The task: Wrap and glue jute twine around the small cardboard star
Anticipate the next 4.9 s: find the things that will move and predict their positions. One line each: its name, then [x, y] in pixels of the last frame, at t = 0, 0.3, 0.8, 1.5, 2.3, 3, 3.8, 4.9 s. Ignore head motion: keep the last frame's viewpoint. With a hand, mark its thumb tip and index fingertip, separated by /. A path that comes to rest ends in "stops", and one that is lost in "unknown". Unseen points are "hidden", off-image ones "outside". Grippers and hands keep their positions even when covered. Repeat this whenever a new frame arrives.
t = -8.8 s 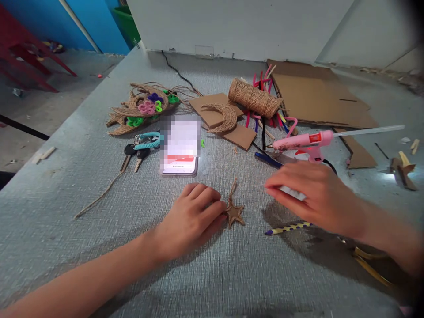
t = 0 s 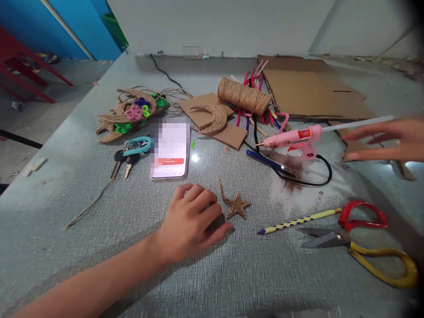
small cardboard star with jute twine: [238, 206] [238, 206] [234, 206] [229, 212] [227, 213] [232, 218] [234, 216] [232, 212]
left hand: [230, 220]/[219, 215] [229, 221]/[224, 219] [226, 220]/[229, 218] [221, 209]/[220, 207] [220, 206]/[217, 204] [224, 209]/[223, 211] [226, 212]/[226, 211] [223, 213]/[225, 216]

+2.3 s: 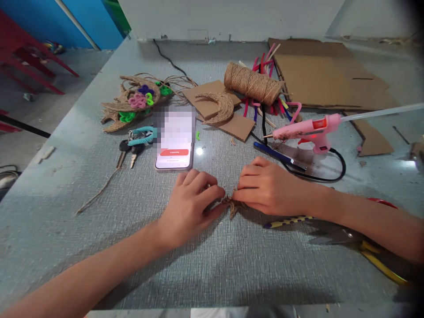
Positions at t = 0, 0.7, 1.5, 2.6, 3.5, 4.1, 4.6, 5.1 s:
left hand: [226, 199]/[223, 197] [229, 202]/[228, 204] [232, 205]/[232, 205] [229, 206]/[231, 209] [226, 207]/[228, 207] [228, 205]/[230, 209] [229, 207]/[232, 208] [230, 207]/[234, 206]
right hand: [238, 198]/[236, 199] [237, 200]/[238, 200] [244, 217]/[242, 206] [244, 211]/[242, 205] [245, 212]/[238, 205] [244, 212]/[239, 207] [244, 205]/[245, 208] [244, 205]/[245, 207]

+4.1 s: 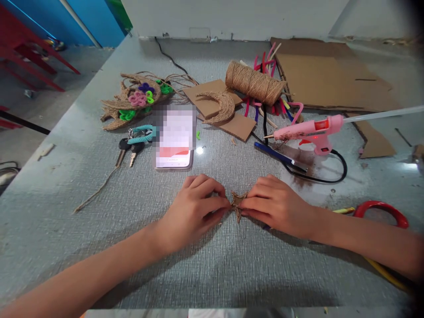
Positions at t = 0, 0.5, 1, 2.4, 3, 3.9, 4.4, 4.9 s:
dark blue pen: [280, 156] [280, 156] [280, 156] [280, 156] [280, 156] [280, 156] [274, 154] [261, 203]
left hand: [227, 205]/[230, 209] [228, 207]/[231, 208] [229, 208]/[233, 207] [227, 208]/[229, 209] [225, 206]/[217, 205] [227, 206]/[224, 208] [217, 197]/[220, 204] [229, 214]/[228, 207]
right hand: [244, 212]/[239, 207] [244, 206]/[244, 209] [244, 205]/[245, 208] [238, 207]/[237, 204] [250, 209]/[251, 202] [310, 218]/[309, 217] [280, 156]/[278, 153] [272, 204]/[249, 197]

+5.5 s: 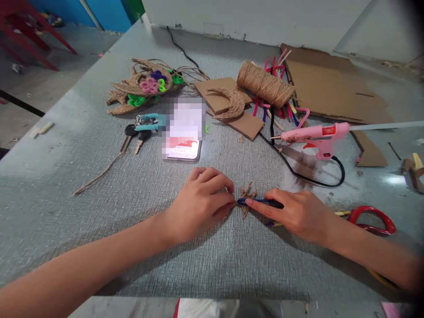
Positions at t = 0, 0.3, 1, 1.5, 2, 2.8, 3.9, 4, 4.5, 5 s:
small cardboard star with jute twine: [246, 201] [246, 200] [247, 200] [248, 200] [248, 202] [248, 202] [249, 202] [248, 202] [261, 185] [249, 193]
dark blue pen: [263, 203] [263, 204] [266, 206] [266, 206] [267, 205] [269, 206] [273, 206] [273, 205] [304, 209] [287, 215]
left hand: [234, 200]/[234, 204] [231, 202]/[235, 204] [235, 203]/[236, 206] [237, 204]/[238, 205] [235, 216]/[239, 210] [235, 216]/[240, 209] [239, 215]/[243, 207] [240, 214]/[244, 207] [228, 193]/[234, 187] [246, 212]/[241, 200]
right hand: [274, 208]/[249, 202] [275, 210]/[248, 202] [275, 208]/[248, 198] [272, 209]/[247, 201] [274, 208]/[248, 201] [276, 210]/[248, 202] [273, 212]/[248, 204] [271, 213]/[247, 202] [282, 194]/[256, 181] [268, 217]/[255, 196]

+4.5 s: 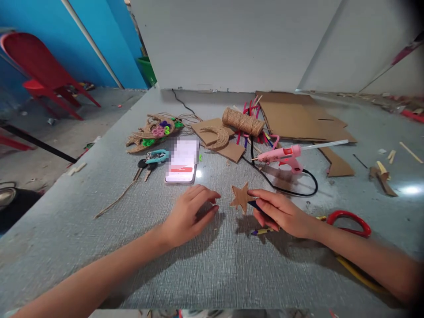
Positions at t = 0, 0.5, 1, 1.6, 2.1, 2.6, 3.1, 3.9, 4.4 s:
small cardboard star with jute twine: [240, 197] [231, 204] [229, 211] [227, 226] [228, 223] [227, 218] [224, 211] stops
dark blue pen: [261, 208] [247, 211] [231, 213] [234, 220] [233, 221] [239, 224] [246, 191] [241, 193] [246, 193]
left hand: [215, 206]/[219, 200] [227, 218]/[226, 211] [226, 220]/[227, 224] [215, 230]/[219, 245] [214, 233]/[214, 248] [212, 224]/[211, 240] [203, 190]/[219, 177] [188, 175]/[218, 171] [185, 181]/[204, 191]
right hand: [255, 202]/[238, 195] [247, 222]/[236, 206] [250, 224]/[231, 213] [253, 229]/[234, 226] [255, 227]/[234, 227] [262, 229]/[246, 229] [256, 196]/[247, 191] [272, 195]/[263, 189] [299, 174]/[300, 162]

